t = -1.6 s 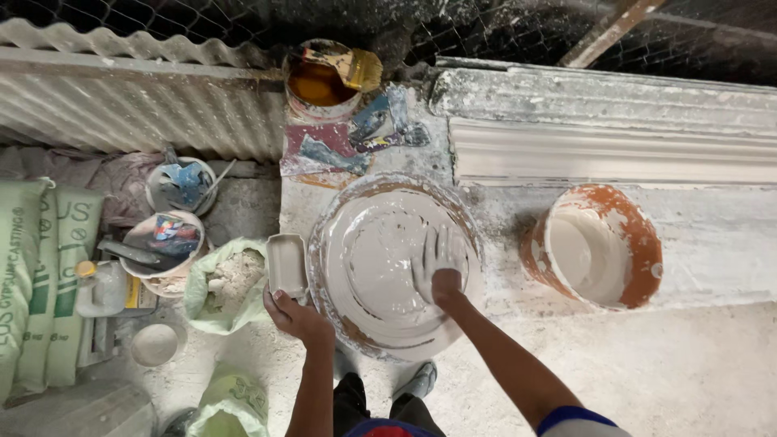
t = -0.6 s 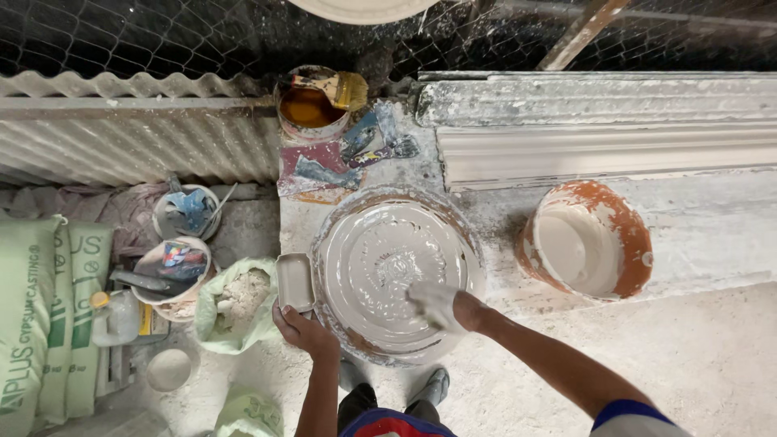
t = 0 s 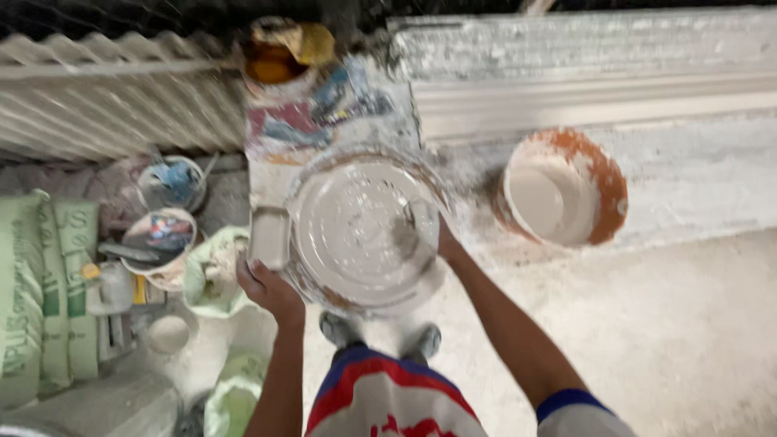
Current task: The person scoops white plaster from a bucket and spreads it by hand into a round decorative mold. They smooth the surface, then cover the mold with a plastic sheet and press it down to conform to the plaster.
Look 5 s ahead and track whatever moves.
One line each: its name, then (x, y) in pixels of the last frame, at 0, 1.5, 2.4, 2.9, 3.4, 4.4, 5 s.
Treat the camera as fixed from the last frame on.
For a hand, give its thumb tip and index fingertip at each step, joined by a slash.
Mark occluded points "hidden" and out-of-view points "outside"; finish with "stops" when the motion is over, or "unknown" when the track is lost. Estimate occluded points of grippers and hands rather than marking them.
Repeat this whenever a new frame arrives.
small rectangular plaster scoop: (270, 238) (567, 186) (576, 187) (459, 189) (297, 209) (335, 155) (395, 210)
left hand: (254, 264)/(247, 257) (571, 194)/(561, 171) (567, 190)/(549, 177) (442, 211)/(433, 190) (283, 222)/(277, 209) (326, 166)/(316, 147) (387, 230)/(385, 205)
right hand: (414, 198)/(413, 218) (606, 290)/(587, 287) (610, 285)/(592, 283) (513, 271)/(498, 272) (445, 257)/(442, 265) (451, 253)/(447, 258) (449, 254)/(446, 260)

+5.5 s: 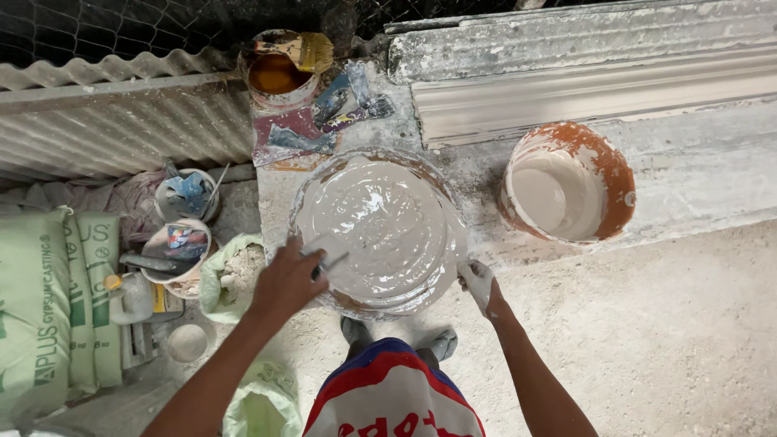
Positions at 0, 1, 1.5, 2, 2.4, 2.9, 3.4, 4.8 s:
small rectangular plaster scoop: (327, 255) (374, 221) (435, 177) (352, 173) (487, 185) (467, 173) stops
left hand: (326, 283)/(321, 255) (371, 249)/(364, 220) (439, 209)/(433, 185) (343, 189)/(327, 172) (467, 190)/(464, 200) (440, 205)/(440, 200) (287, 296)/(284, 288) (335, 301)/(332, 298)
right hand: (459, 263)/(456, 271) (464, 263)/(457, 266) (476, 269)/(470, 270) (507, 290)/(502, 286) (545, 299)/(537, 294) (523, 281)/(514, 277) (329, 256)/(315, 226) (450, 245)/(451, 249)

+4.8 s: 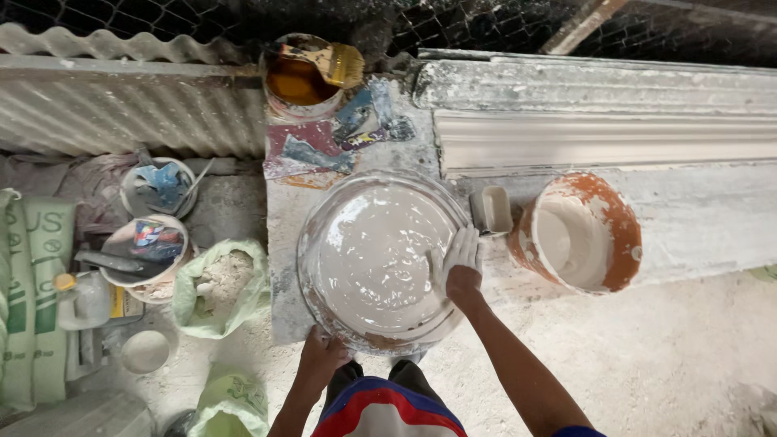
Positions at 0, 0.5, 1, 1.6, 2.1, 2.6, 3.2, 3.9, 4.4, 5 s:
left hand: (340, 335)/(334, 330) (365, 348)/(359, 339) (358, 365)/(352, 344) (347, 352)/(338, 348) (358, 366)/(355, 351) (329, 355)/(337, 345) (320, 335)/(329, 336) (319, 332)/(328, 331) (299, 288)/(300, 280) (300, 281)/(303, 290)
right hand: (451, 277)/(451, 281) (434, 310)/(456, 276) (377, 369)/(380, 323) (303, 327)/(294, 310) (275, 278)/(275, 270) (392, 212)/(381, 205) (368, 285)/(386, 248) (383, 202)/(375, 202) (456, 234)/(451, 236) (477, 267)/(473, 278)

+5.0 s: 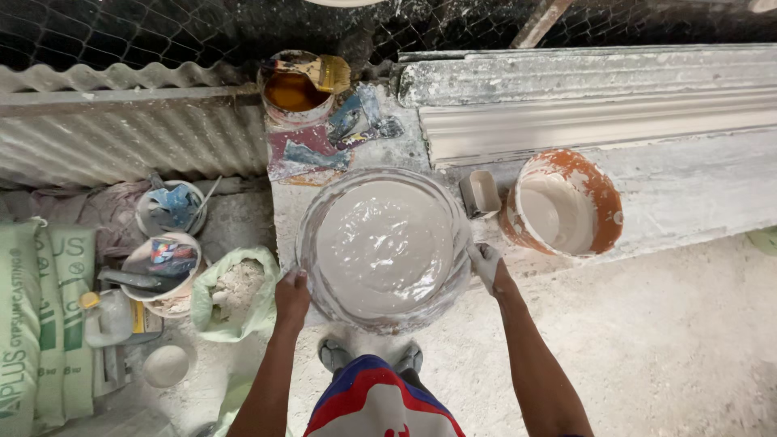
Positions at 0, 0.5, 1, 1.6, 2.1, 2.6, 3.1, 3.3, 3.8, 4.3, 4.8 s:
round decorative mold: (384, 249) (374, 251) (375, 254) (378, 248) (370, 243) (310, 203) stops
left hand: (304, 274)/(308, 283) (298, 279)/(294, 287) (300, 279)/(301, 281) (303, 282)/(301, 286) (285, 294)/(277, 290) outside outside outside outside outside outside
right hand: (469, 247)/(467, 258) (459, 248)/(461, 257) (460, 246)/(463, 259) (461, 244)/(474, 252) (460, 256)/(457, 253) (342, 301)/(338, 293) (219, 420)/(211, 412) outside/(149, 434) outside (61, 307)/(63, 307) (62, 347)/(54, 349)

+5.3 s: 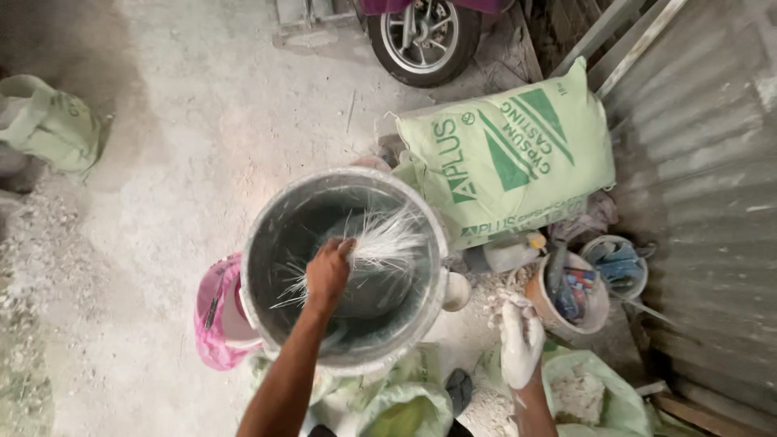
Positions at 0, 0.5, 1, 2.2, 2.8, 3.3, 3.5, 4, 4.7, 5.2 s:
bunch of white fiberglass strands: (367, 246) (410, 340) outside outside outside outside outside outside outside outside
left hand: (341, 253)/(353, 239) (429, 308)/(431, 307) outside outside outside outside outside outside outside outside
right hand: (509, 308)/(501, 294) (440, 382)/(478, 294) outside unknown

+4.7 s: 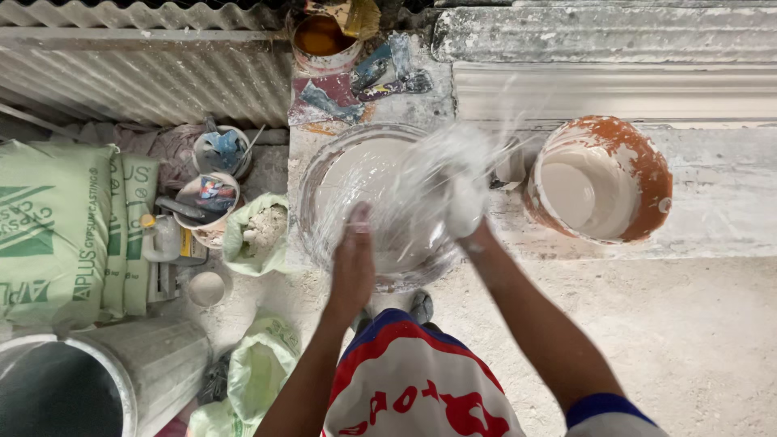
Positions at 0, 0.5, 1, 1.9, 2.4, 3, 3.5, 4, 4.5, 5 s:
bunch of white fiberglass strands: (439, 170) (520, 81) (465, 132) (533, 80) (531, 122) (442, 164) (504, 154) (406, 158) (369, 182) (347, 195)
left hand: (362, 231)/(364, 212) (381, 269)/(353, 253) (381, 232)/(386, 231) (397, 185)/(396, 190) (379, 180)/(375, 183) (397, 191)/(404, 180) (372, 147)/(363, 141) (361, 170)/(367, 174) (293, 175)/(292, 181) (331, 190)/(321, 175)
right hand: (453, 184)/(455, 150) (535, 73)/(517, 75) (477, 124)/(487, 102) (553, 21)/(541, 23) (541, 77)/(542, 74) (473, 125)/(454, 112) (547, 104)/(533, 106) (420, 131)/(419, 117) (471, 44)/(474, 36) (354, 149)/(345, 150)

